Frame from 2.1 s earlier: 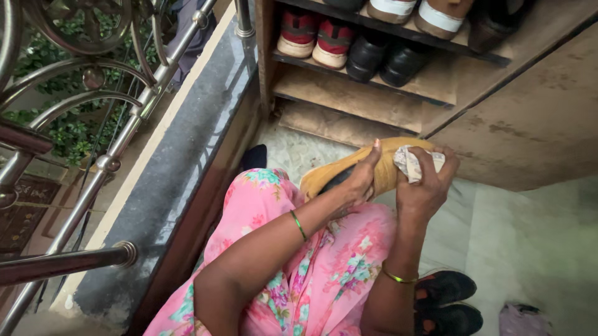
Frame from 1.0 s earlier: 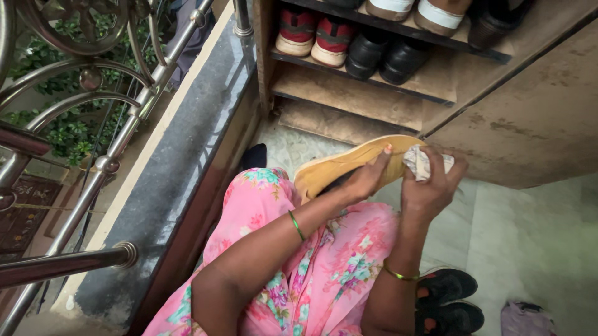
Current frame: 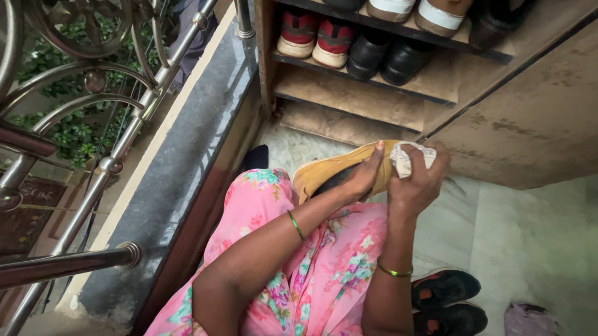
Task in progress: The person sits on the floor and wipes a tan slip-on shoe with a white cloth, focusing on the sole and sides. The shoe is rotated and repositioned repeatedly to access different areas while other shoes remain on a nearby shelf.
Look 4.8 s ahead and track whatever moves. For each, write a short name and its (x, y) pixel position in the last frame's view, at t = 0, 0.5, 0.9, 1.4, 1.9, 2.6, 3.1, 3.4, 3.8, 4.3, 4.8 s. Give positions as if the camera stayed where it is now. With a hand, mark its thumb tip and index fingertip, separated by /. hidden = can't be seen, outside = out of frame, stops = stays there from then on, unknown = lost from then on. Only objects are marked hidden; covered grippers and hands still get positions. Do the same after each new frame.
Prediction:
tan slip-on shoe: (357, 163) (367, 157) (364, 136) (372, 143) (358, 132) (362, 137) (366, 155) (369, 155) (358, 148) (355, 151) (332, 122)
white cloth: (410, 159) (431, 160) (397, 171) (418, 164) (384, 177) (394, 166) (422, 161) (402, 161) (382, 176) (388, 161) (344, 197)
left hand: (381, 143)/(385, 152) (357, 132)/(387, 137) (330, 118)/(369, 116) (339, 122)/(376, 127) (331, 116)/(358, 113) (344, 120)/(371, 120) (370, 133)/(395, 139) (369, 135)/(394, 139) (356, 130)/(384, 132) (365, 131)/(394, 139) (313, 108)/(333, 99)
right hand: (394, 160)/(405, 148) (416, 162)/(432, 149) (388, 174)/(398, 152) (412, 164)/(431, 148) (377, 182)/(384, 159) (385, 179)/(392, 153) (412, 166)/(430, 147) (390, 168)/(401, 146) (378, 181)/(384, 157) (372, 167)/(387, 148) (337, 178)/(337, 174)

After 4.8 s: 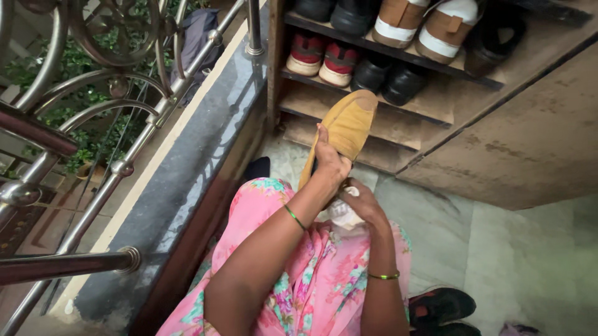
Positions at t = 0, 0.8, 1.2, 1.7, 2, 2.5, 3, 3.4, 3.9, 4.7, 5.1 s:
tan slip-on shoe: (341, 136) (325, 145) (301, 124) (294, 108) (294, 101) (290, 101) (286, 99) (355, 94) stops
white cloth: (344, 211) (347, 197) (331, 164) (316, 139) (316, 140) (313, 117) (310, 120) (362, 153) (458, 260) outside outside
left hand: (318, 125)/(337, 118) (341, 141)/(339, 137) (304, 140)/(285, 137) (295, 133)/(290, 128) (301, 126)/(296, 121) (302, 118)/(301, 116) (306, 118)/(301, 115) (361, 149)/(358, 142) (458, 243)/(450, 225) outside outside
right hand: (338, 192)/(338, 188) (342, 173)/(342, 175) (317, 143)/(320, 142) (308, 116)/(311, 120) (304, 126)/(320, 108) (304, 115)/(306, 105) (301, 115)/(313, 94) (354, 151)/(354, 143) (452, 241)/(450, 225) outside outside

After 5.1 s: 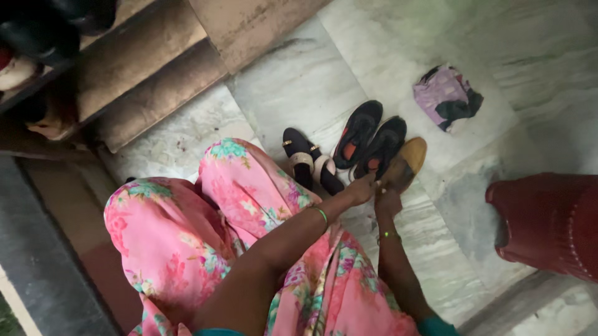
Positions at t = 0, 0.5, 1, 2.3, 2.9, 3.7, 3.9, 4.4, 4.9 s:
tan slip-on shoe: (403, 168) (389, 115) (249, 24) (90, 87) (57, 75) (72, 81) (85, 80) (92, 93) (136, 97)
white cloth: (381, 189) (378, 167) (291, 115) (102, 54) (100, 69) (119, 81) (112, 65) (131, 50) (147, 20)
left hand: (381, 181)/(376, 175) (371, 133)/(379, 136) (258, 47)/(270, 39) (95, 79)/(117, 52) (51, 81)/(72, 50) (61, 81)/(83, 54) (104, 76)/(120, 59) (165, 76)/(149, 48) (204, 90)/(208, 88)
right hand: (376, 178)/(387, 181) (372, 163)/(378, 159) (285, 106)/(289, 99) (109, 68)/(83, 40) (101, 79)/(86, 47) (107, 86)/(104, 61) (102, 69)/(100, 41) (116, 52)/(112, 30) (137, 23)/outside

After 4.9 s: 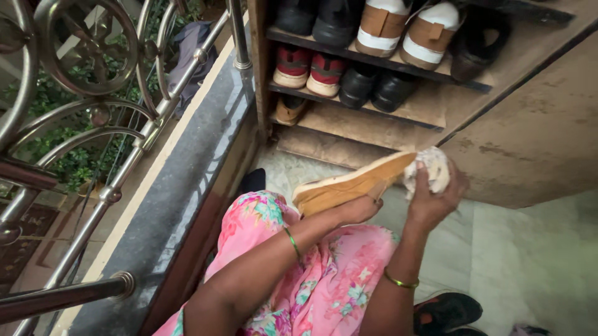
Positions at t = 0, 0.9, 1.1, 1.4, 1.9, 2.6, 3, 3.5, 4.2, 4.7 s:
white cloth: (428, 171) (436, 177) (415, 178) (383, 186) (412, 176) (365, 185) (359, 187) (416, 176) (422, 171) (429, 168)
left hand: (380, 201)/(379, 198) (360, 227)/(360, 222) (365, 216)/(364, 210) (367, 201)/(366, 194) (366, 202)/(366, 194) (370, 203)/(373, 194) (371, 203)/(376, 195) (373, 202)/(377, 193) (376, 202)/(379, 193) (383, 188)/(379, 198)
right hand: (420, 165)/(444, 159) (430, 170)/(450, 163) (411, 173)/(429, 165) (374, 189)/(386, 169) (405, 181)/(419, 163) (372, 200)/(359, 179) (362, 200)/(351, 181) (405, 185)/(414, 166) (412, 174)/(427, 159) (418, 171)/(435, 160)

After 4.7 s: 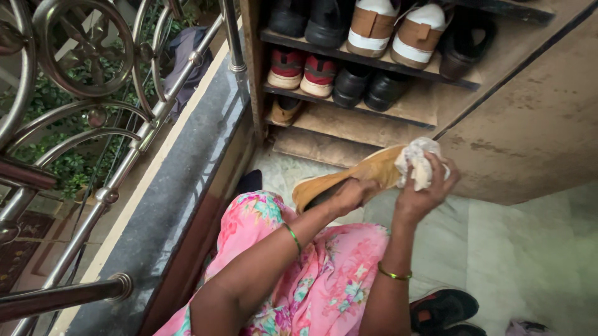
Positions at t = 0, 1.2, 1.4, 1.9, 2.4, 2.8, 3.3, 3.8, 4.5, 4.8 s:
tan slip-on shoe: (360, 175) (374, 177) (367, 163) (365, 170) (349, 152) (357, 163) (354, 149) (342, 138) (347, 136) (360, 153)
white cloth: (420, 162) (422, 164) (397, 171) (406, 164) (369, 179) (386, 168) (372, 167) (367, 172) (371, 184) (404, 168)
left hand: (377, 185)/(374, 195) (386, 174)/(395, 177) (363, 151)/(380, 152) (371, 171)/(387, 176) (338, 137)/(353, 133) (362, 150)/(379, 152) (341, 135)/(359, 134) (323, 128)/(343, 120) (329, 128)/(342, 121) (346, 137)/(362, 134)
right hand: (410, 166)/(425, 155) (418, 160)/(440, 156) (393, 171)/(410, 158) (401, 163)/(421, 154) (365, 181)/(377, 164) (384, 167)/(401, 154) (367, 172)/(383, 160) (360, 179)/(373, 162) (371, 188)/(379, 171) (398, 168)/(416, 156)

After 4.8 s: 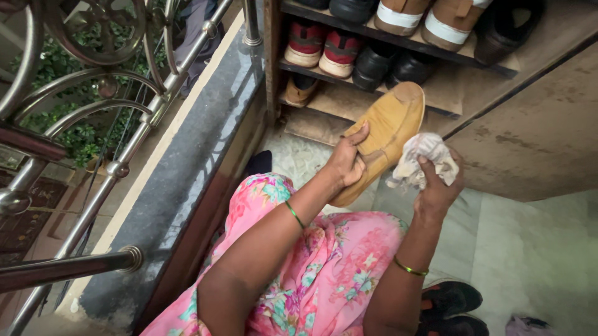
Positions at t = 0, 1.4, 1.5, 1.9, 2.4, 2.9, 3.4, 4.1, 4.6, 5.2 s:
tan slip-on shoe: (378, 141) (374, 152) (376, 155) (370, 141) (371, 167) (358, 161) (365, 166) (373, 170) (370, 172) (376, 166)
white cloth: (424, 160) (439, 160) (432, 158) (384, 168) (435, 163) (372, 176) (408, 164) (344, 184) (415, 168) (430, 155)
left hand: (364, 123)/(381, 121) (385, 135)/(399, 135) (382, 134)/(403, 136) (359, 126)/(389, 135) (398, 181)/(385, 187) (397, 173)/(400, 168) (386, 173)/(388, 160) (383, 196)/(386, 186) (392, 181)/(393, 171) (395, 180)/(390, 181)
right hand: (417, 159)/(438, 148) (436, 161)/(462, 153) (426, 159)/(455, 148) (374, 169)/(389, 150) (428, 159)/(449, 149) (368, 185)/(374, 161) (408, 173)/(415, 151) (344, 192)/(337, 176) (417, 178)/(416, 158) (426, 160)/(444, 146)

